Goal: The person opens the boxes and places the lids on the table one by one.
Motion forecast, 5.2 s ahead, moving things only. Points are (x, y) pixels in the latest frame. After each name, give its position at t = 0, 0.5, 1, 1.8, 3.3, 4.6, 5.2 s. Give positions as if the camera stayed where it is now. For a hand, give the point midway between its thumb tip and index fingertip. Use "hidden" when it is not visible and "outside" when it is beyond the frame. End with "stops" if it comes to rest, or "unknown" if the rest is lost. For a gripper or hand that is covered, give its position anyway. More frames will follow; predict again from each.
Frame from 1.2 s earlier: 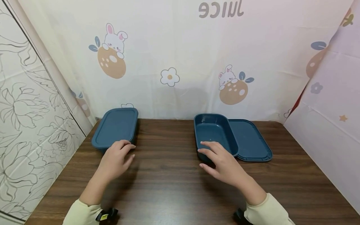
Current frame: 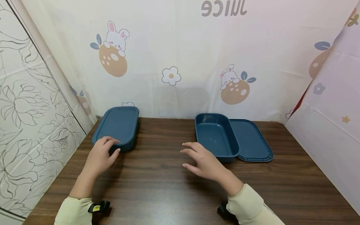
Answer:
dark blue plastic box: (125, 148) (125, 148) (125, 148) (125, 148) (125, 148) (111, 152) (109, 154)
left hand: (123, 147) (119, 146) (114, 145) (103, 143) (97, 136) (98, 140) (96, 137)
right hand: (187, 159) (180, 161) (172, 158) (160, 154) (140, 136) (136, 139) (136, 136)

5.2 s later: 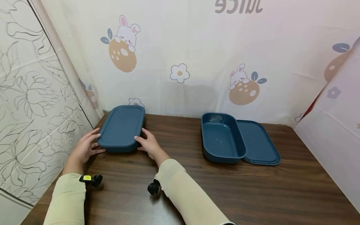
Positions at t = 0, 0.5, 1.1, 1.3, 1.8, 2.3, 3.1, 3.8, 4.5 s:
dark blue plastic lid: (123, 126) (123, 126) (127, 128) (127, 128) (130, 129) (133, 131) (138, 132) (142, 132) (146, 132)
dark blue plastic box: (120, 149) (120, 151) (123, 152) (124, 153) (127, 154) (130, 157) (135, 159) (140, 161) (144, 161)
left hand: (103, 131) (108, 133) (111, 135) (112, 136) (114, 138) (117, 140) (122, 142) (126, 143) (130, 143)
right hand: (142, 132) (143, 134) (147, 135) (148, 135) (151, 137) (155, 138) (161, 140) (166, 141) (170, 142)

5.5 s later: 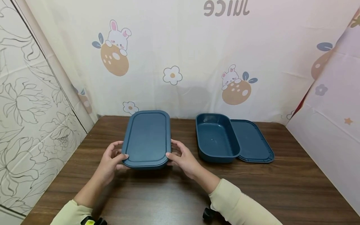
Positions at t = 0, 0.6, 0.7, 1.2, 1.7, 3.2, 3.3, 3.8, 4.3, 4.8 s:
dark blue plastic lid: (147, 138) (152, 140) (152, 141) (155, 144) (158, 148) (162, 154) stops
dark blue plastic box: (146, 168) (151, 171) (151, 172) (154, 176) (157, 179) (160, 187) stops
left hand: (130, 150) (134, 153) (135, 153) (138, 156) (141, 159) (146, 167) (145, 167) (144, 166) (148, 169) (151, 174)
right hand: (172, 147) (177, 151) (177, 151) (181, 155) (183, 159) (187, 166) (188, 167) (191, 165) (191, 166) (186, 173)

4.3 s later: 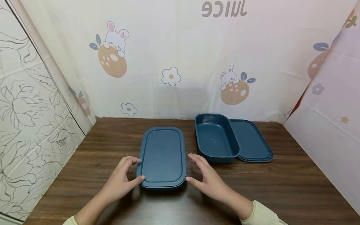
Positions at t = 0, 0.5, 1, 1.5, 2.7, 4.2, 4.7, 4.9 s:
dark blue plastic lid: (162, 156) (162, 156) (162, 156) (162, 156) (162, 156) (159, 150) (157, 149) (156, 148)
left hand: (148, 171) (152, 176) (162, 185) (163, 184) (162, 185) (159, 173) (154, 170) (152, 169)
right hand: (191, 167) (186, 174) (181, 184) (182, 185) (182, 183) (184, 170) (189, 168) (191, 168)

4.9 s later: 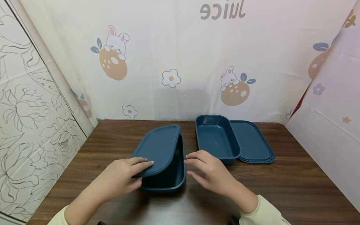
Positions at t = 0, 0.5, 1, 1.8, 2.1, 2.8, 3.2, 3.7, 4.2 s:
dark blue plastic lid: (156, 149) (153, 148) (151, 147) (147, 145) (147, 144) (144, 142) (140, 138) (128, 135) (117, 136)
dark blue plastic box: (168, 176) (168, 176) (168, 176) (168, 176) (168, 176) (161, 161) stops
left hand: (152, 171) (149, 169) (146, 168) (139, 166) (138, 166) (132, 165) (126, 163) (115, 158) (104, 155)

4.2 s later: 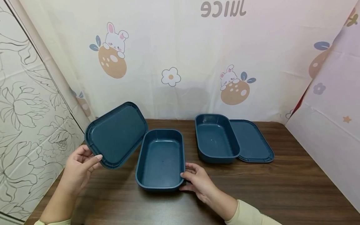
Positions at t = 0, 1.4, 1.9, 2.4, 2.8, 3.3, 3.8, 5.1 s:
dark blue plastic lid: (116, 134) hidden hidden (104, 135) stops
dark blue plastic box: (161, 161) (160, 158) (161, 153) (161, 150) (162, 145) (161, 141) (160, 139) (156, 133)
right hand: (187, 170) (190, 166) (190, 161) (188, 156) (188, 152) (186, 148) (184, 146) (179, 139)

